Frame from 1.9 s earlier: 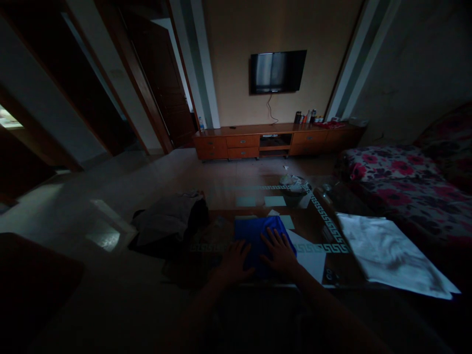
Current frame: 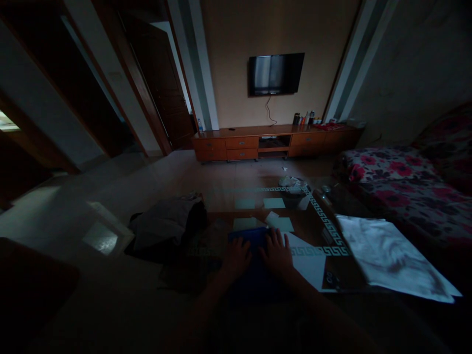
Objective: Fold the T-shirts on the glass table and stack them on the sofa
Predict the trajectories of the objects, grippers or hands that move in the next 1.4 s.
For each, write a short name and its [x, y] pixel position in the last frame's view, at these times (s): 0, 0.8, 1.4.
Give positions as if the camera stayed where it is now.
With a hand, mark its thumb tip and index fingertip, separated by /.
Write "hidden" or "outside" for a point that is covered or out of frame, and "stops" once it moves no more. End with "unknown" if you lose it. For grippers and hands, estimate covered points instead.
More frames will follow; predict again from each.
left hand: [251, 254]/[251, 244] [245, 244]/[241, 230] [240, 253]/[243, 247]
right hand: [261, 248]/[267, 234] [263, 246]/[262, 233] [275, 254]/[269, 246]

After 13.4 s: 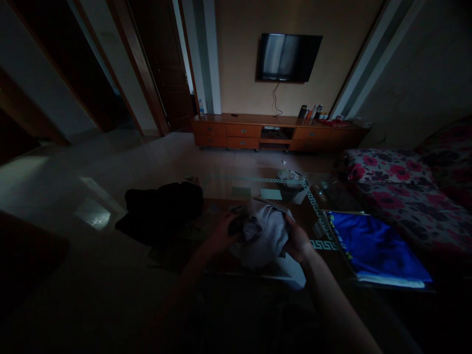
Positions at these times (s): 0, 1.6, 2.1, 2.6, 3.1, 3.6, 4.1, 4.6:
grey T-shirt: [262, 234] [259, 235] [251, 238] [248, 257] [246, 257] [247, 274] [241, 328] outside
left hand: [242, 237]/[242, 216] [221, 221]/[226, 215] [251, 266]/[261, 252] [227, 230]/[224, 208] [228, 225]/[229, 218] [210, 234]/[216, 228] [139, 212]/[150, 204] [145, 237]/[147, 237]

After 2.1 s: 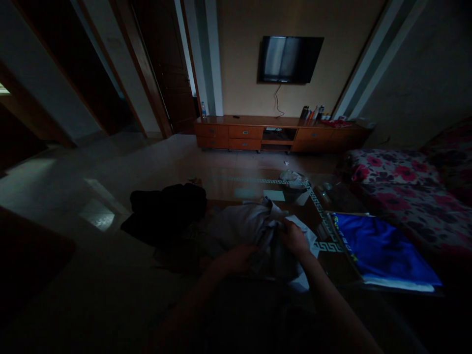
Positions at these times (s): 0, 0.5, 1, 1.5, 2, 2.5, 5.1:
grey T-shirt: [254, 239] [252, 258] [250, 258] [252, 274] [248, 327] outside [264, 234]
left hand: [255, 267]/[265, 253] [231, 230]/[228, 209] [231, 226]/[232, 219] [215, 234]/[220, 228] [146, 212]/[156, 204] [154, 237]/[155, 238] [223, 176]/[216, 165]
right hand: [277, 230]/[277, 225] [287, 217]/[283, 220] [292, 240]/[293, 234] [336, 218]/[331, 214] [369, 215]/[359, 215] [407, 211]/[395, 215] unknown

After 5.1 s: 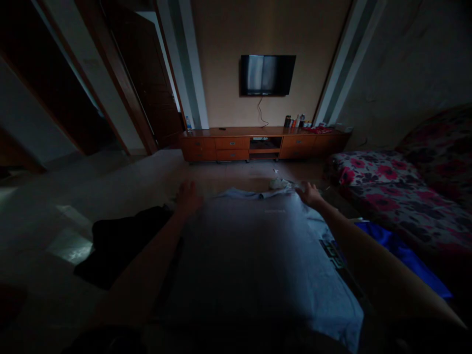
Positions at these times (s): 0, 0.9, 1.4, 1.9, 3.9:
grey T-shirt: [254, 261] [254, 269] [251, 280] [249, 277] [255, 270]
left hand: [204, 194]/[196, 182] [217, 255]/[215, 239] [186, 241]/[174, 232] [188, 237]/[188, 237] [209, 251]/[208, 235]

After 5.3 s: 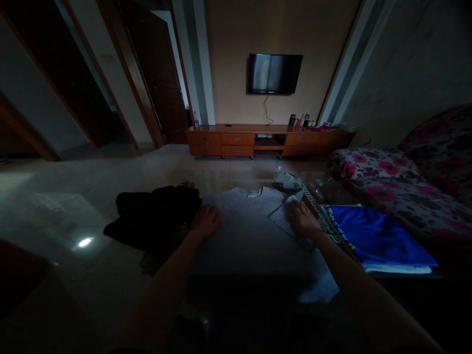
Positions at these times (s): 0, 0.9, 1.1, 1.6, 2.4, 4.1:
grey T-shirt: [249, 246] [252, 241] [252, 240] [255, 242] [253, 235] [260, 257]
left hand: [219, 218]/[217, 210] [218, 206]/[212, 197] [217, 204]/[217, 203] [221, 230]/[218, 217] [225, 205]/[222, 197] [182, 296]/[187, 287]
right hand: [293, 215]/[294, 207] [285, 204]/[292, 194] [288, 203]/[291, 196] [294, 230]/[292, 216] [285, 206]/[285, 196] [364, 288]/[352, 283]

